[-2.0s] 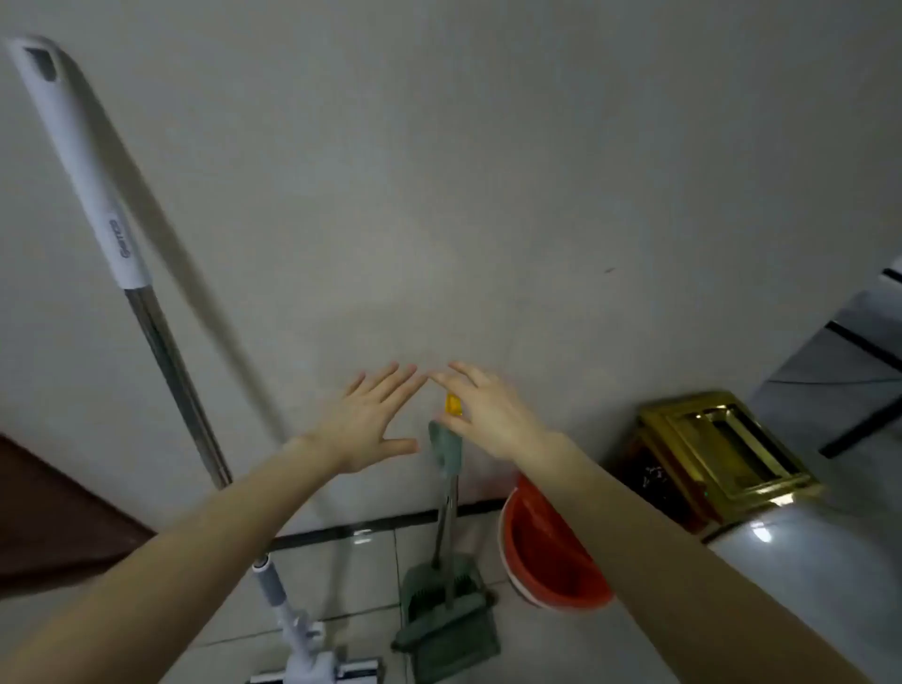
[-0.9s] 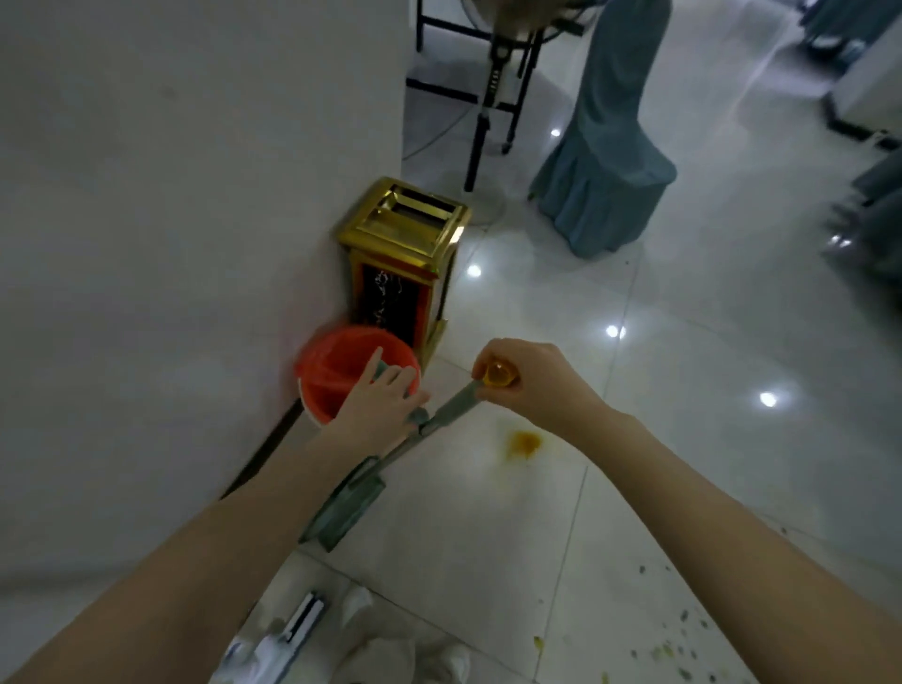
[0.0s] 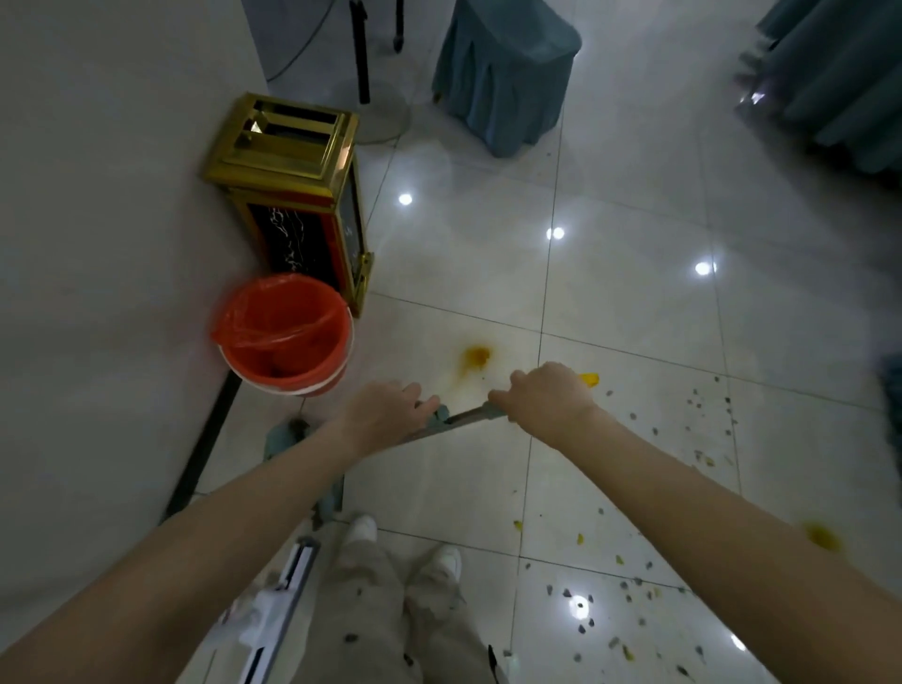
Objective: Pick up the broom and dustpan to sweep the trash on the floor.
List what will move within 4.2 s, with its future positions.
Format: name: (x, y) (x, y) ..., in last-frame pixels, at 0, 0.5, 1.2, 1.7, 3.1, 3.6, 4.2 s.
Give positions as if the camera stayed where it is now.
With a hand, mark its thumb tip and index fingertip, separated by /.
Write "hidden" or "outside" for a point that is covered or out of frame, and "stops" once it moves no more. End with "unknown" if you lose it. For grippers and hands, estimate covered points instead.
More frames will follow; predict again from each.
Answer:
green broom with yellow handle tip: (458, 420) (535, 485) (642, 475) (719, 434) (843, 380) (797, 426) (773, 459)
green long-handled dustpan: (296, 448) (328, 467) (496, 426) (584, 390) (706, 339) (698, 343) (701, 355)
left hand: (404, 418)/(416, 399) (370, 408)/(390, 382) (552, 362)/(579, 342) (681, 312)/(694, 297) (826, 255)/(816, 260) (811, 264)/(804, 266) (837, 265)/(827, 270)
right hand: (522, 400)/(504, 390) (651, 520)/(647, 506) (721, 607)/(720, 609) (775, 518)/(765, 529) (860, 411)/(848, 415) (828, 473)/(819, 472) (828, 521)/(814, 516)

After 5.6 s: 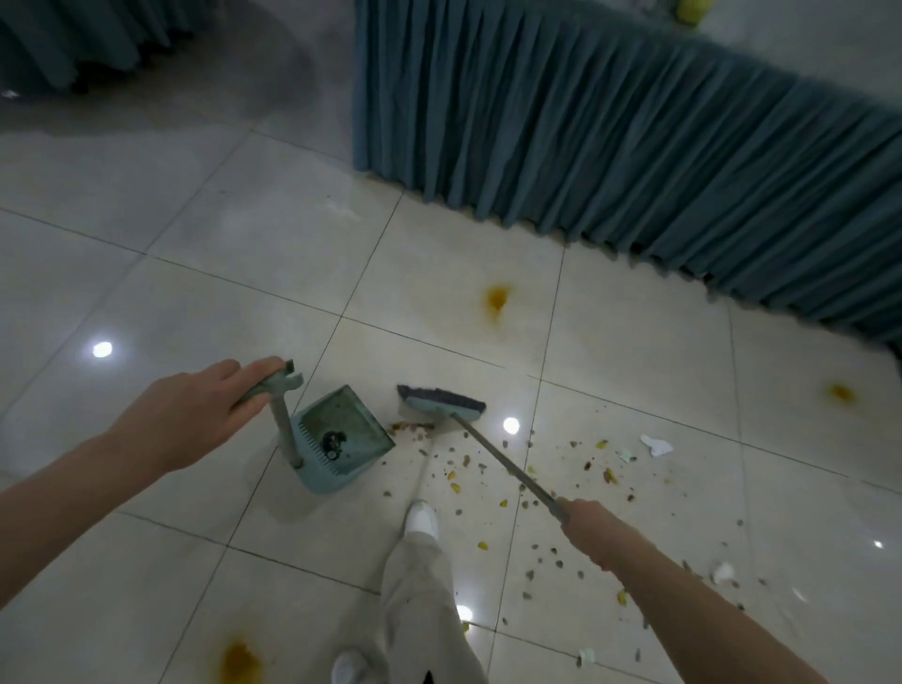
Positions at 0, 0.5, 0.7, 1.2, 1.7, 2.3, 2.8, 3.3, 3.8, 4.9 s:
green broom with yellow handle tip: (496, 453) (506, 559) (483, 509) (399, 443) (504, 554) outside (609, 516) (675, 649) outside (696, 508)
green long-handled dustpan: (333, 440) outside outside (365, 632) outside outside outside outside outside (686, 583)
left hand: (261, 400)/(273, 362) (211, 601)/(223, 550) (216, 638)/(220, 582) outside/(237, 636) outside outside outside outside outside (632, 568)/(621, 518)
right hand: (568, 513)/(560, 512) (594, 622)/(590, 620) (567, 556)/(562, 562) (460, 460)/(463, 466) (614, 583)/(594, 574) outside (679, 562)/(670, 558) outside outside (759, 571)/(750, 568)

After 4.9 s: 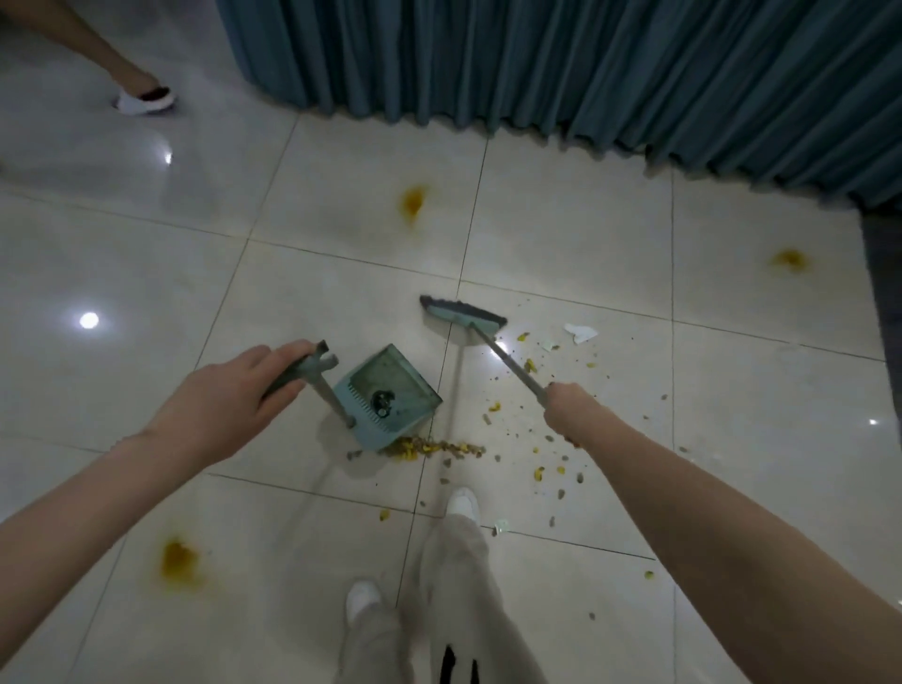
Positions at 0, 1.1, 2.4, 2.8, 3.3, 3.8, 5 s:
green broom with yellow handle tip: (503, 355) (586, 425) (579, 536) (566, 616) (714, 419) (702, 403) (605, 588)
green long-handled dustpan: (383, 398) (429, 564) (462, 481) (405, 590) (551, 453) (614, 364) (433, 544)
left hand: (298, 382)/(308, 341) (337, 456)/(351, 411) (412, 402)/(442, 372) (381, 435)/(415, 410) (496, 356)/(516, 331) (564, 320)/(582, 297) (451, 396)/(486, 375)
right hand: (556, 405)/(556, 406) (651, 498)/(645, 497) (641, 657)/(625, 639) outside (746, 486)/(738, 500) (717, 472)/(712, 475) outside

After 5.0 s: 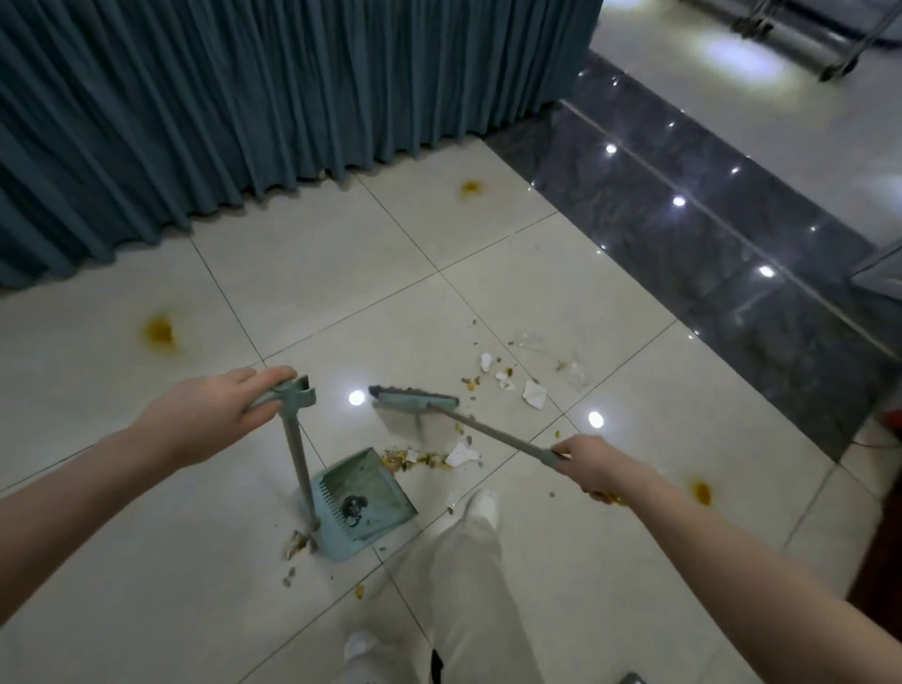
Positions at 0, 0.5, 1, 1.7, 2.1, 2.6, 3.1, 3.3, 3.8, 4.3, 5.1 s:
green broom with yellow handle tip: (486, 430) (526, 261) (530, 271) (545, 413) (551, 347) (527, 260) (585, 317) (600, 309) (621, 214) (608, 135) (579, 171)
green long-handled dustpan: (355, 502) (443, 302) (472, 266) (444, 386) (461, 355) (494, 248) (505, 240) (512, 242) (548, 191) (543, 129) (539, 114)
left hand: (280, 395)/(295, 364) (381, 276)/(382, 256) (420, 249)/(419, 231) (394, 311)/(401, 289) (403, 274)/(409, 254) (456, 211)/(458, 195) (451, 152)/(455, 132) (458, 146)/(463, 128) (506, 107)/(510, 90) (524, 92)/(527, 87) (528, 99)/(533, 92)
right hand: (558, 459)/(555, 469) (562, 288)/(561, 297) (571, 299)/(564, 306) (623, 455)/(608, 464) (619, 377)/(611, 385) (567, 290)/(559, 295) (654, 335)/(640, 343) (670, 326)/(660, 331) (667, 247)/(658, 252) (633, 156)/(628, 164) (607, 191)/(600, 199)

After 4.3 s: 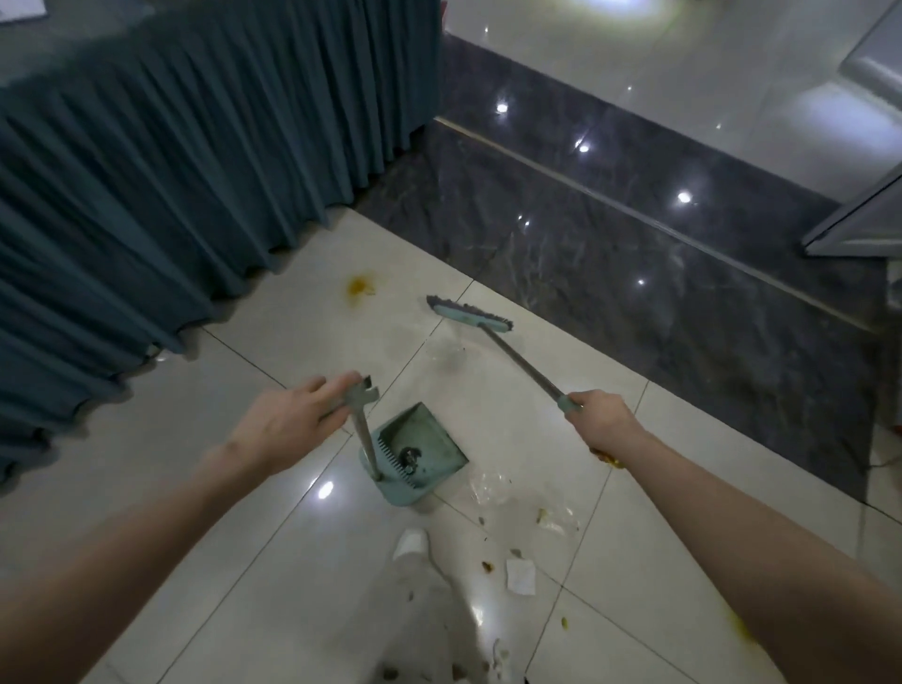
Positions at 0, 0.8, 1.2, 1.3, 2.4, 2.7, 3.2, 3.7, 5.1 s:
green broom with yellow handle tip: (520, 361) (491, 381) (585, 556) (615, 615) outside outside outside outside outside
green long-handled dustpan: (409, 454) (396, 386) (467, 572) (492, 643) outside outside outside outside hidden
left hand: (350, 401)/(356, 368) (367, 364)/(372, 340) (382, 546)/(386, 498) (396, 617)/(399, 561) outside outside outside outside unknown
right hand: (574, 408)/(567, 407) (544, 427)/(536, 425) (675, 617)/(651, 600) outside/(688, 666) outside outside outside outside outside

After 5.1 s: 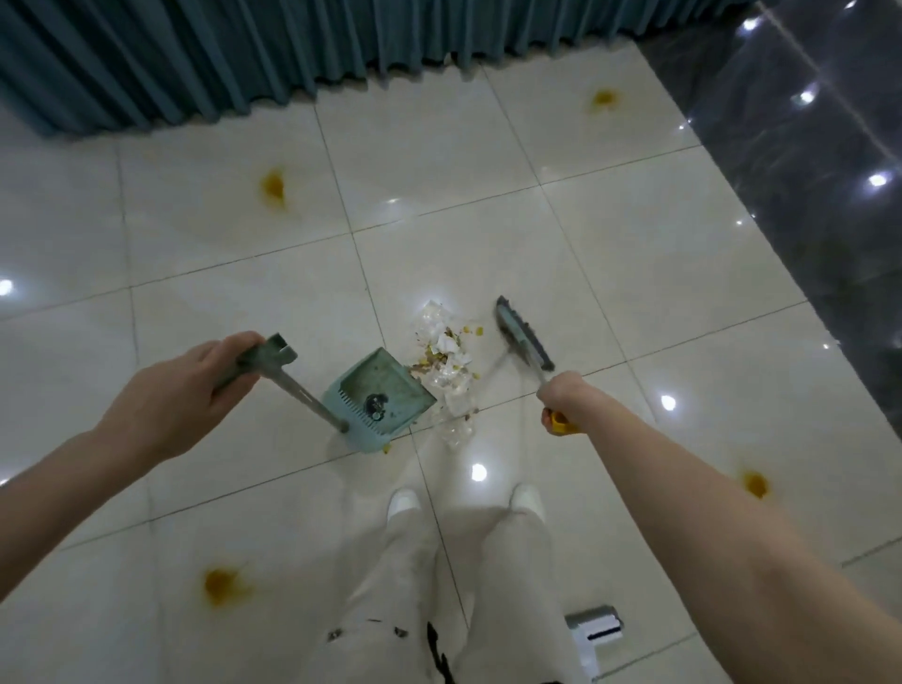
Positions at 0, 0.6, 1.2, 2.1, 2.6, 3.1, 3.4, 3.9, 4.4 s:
green broom with yellow handle tip: (537, 369) (517, 385) (433, 263) (508, 293) (543, 300) (397, 310) (408, 309) (529, 283) (568, 259)
green long-handled dustpan: (375, 401) (424, 471) (393, 481) (547, 414) (692, 457) (591, 437) (579, 405) (663, 363) (755, 318)
left hand: (253, 373)/(258, 337) (302, 475)/(283, 440) (270, 538)/(245, 504) (515, 533)/(472, 525) (680, 571)/(636, 573) (648, 524)/(613, 541) (618, 460)/(584, 486) (699, 413)/(662, 440) (801, 372)/(762, 408)
right hand: (544, 403)/(542, 404) (559, 395)/(567, 406) (477, 265)/(485, 273) (552, 284)/(551, 288) (567, 269)/(580, 265) (416, 276)/(429, 276) (440, 273)/(445, 276) (554, 230)/(549, 238) (570, 203)/(555, 214)

